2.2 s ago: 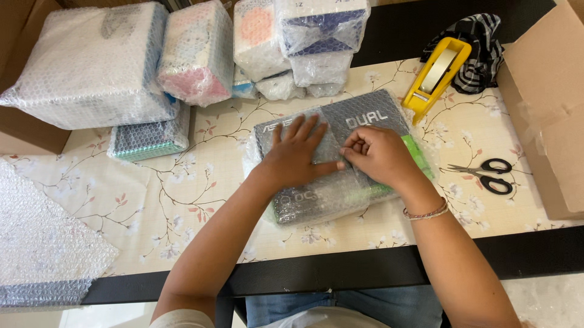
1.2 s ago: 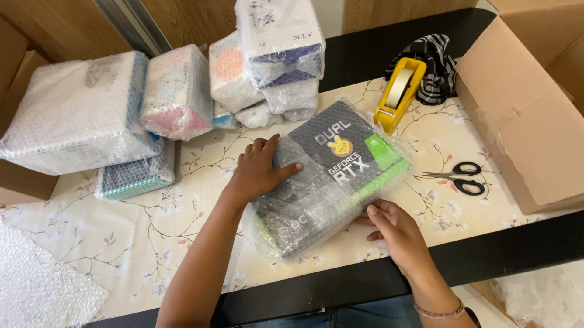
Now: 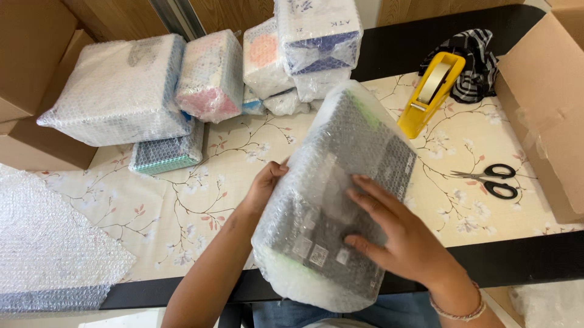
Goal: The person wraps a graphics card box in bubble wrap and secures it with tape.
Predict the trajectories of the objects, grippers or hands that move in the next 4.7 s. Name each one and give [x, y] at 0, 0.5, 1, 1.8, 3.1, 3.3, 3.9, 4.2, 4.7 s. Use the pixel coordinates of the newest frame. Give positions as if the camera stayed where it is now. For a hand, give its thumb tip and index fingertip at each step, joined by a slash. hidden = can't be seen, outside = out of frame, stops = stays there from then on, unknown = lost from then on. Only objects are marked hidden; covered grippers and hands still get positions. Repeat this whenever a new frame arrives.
bubble-wrapped graphics card box: [336, 196] [324, 204] [328, 206] [326, 204] stops
piece of clear tape: hidden hidden hidden [418, 112] [331, 183] [328, 184] [322, 176] [325, 173] [328, 172]
left hand: [285, 170]/[302, 166] [300, 179]/[280, 152] [329, 199]/[329, 188] [327, 195]/[325, 179] [320, 188]/[320, 184] [320, 188]/[320, 184] [308, 175]/[320, 169] stops
right hand: [350, 240]/[349, 191] [373, 231]/[372, 196] [431, 126]/[430, 120] [427, 105]/[422, 104] [338, 173]/[339, 182] [333, 182]/[342, 188] [331, 183]/[337, 185] [335, 173]/[337, 179] [341, 168]/[342, 178]

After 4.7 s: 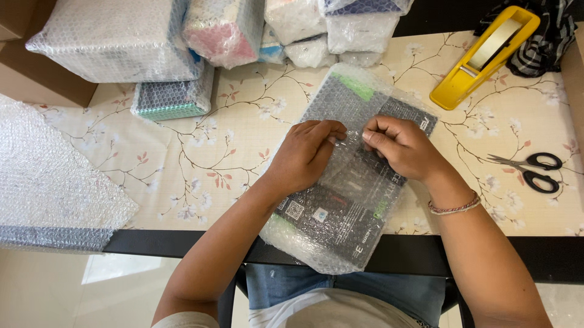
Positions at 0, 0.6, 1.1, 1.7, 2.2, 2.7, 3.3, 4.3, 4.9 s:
bubble-wrapped graphics card box: [348, 169] [349, 167] [348, 167] [348, 166] [348, 167] [347, 167] [341, 168] [340, 173] [327, 165]
piece of clear tape: [353, 138] [349, 152] [347, 143] [347, 143] [345, 147] [346, 147] [362, 139] hidden hidden
left hand: [330, 139]/[345, 132] [341, 157]/[342, 150] [332, 145]/[341, 145] [329, 144]/[341, 145] [330, 143]/[341, 144] [333, 149]/[342, 147] [349, 169]/[354, 159] [259, 241]/[250, 227] [215, 214]/[200, 190]
right hand: [368, 134]/[368, 146] [356, 151]/[360, 157] [351, 147]/[359, 155] [351, 151]/[362, 155] [345, 153]/[366, 159] [348, 148]/[379, 147] [380, 130]/[390, 121] [409, 124]/[409, 110] [411, 115]/[397, 127]

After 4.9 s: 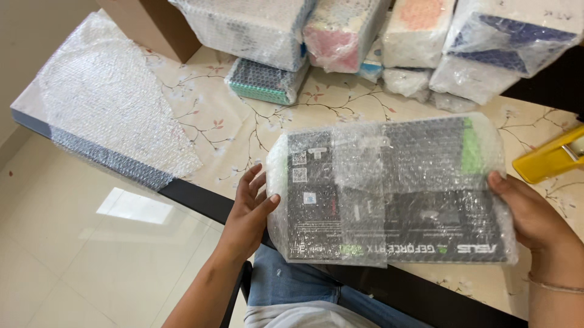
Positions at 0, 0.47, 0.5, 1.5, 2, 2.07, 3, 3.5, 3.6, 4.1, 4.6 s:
bubble-wrapped graphics card box: [391, 191] [369, 141] [366, 136] outside outside outside outside outside outside stops
left hand: [275, 198]/[264, 170] [251, 218]/[245, 188] [251, 219]/[243, 189] outside outside outside outside outside outside [205, 11]/outside [371, 176]/[379, 140]
right hand: [492, 174]/[469, 180] [521, 121]/[453, 98] [515, 112]/[458, 88] [339, 55]/outside [303, 34]/outside [297, 29]/outside [302, 39]/outside [309, 24]/outside [308, 23]/outside [327, 45]/outside [417, 164]/[422, 152]

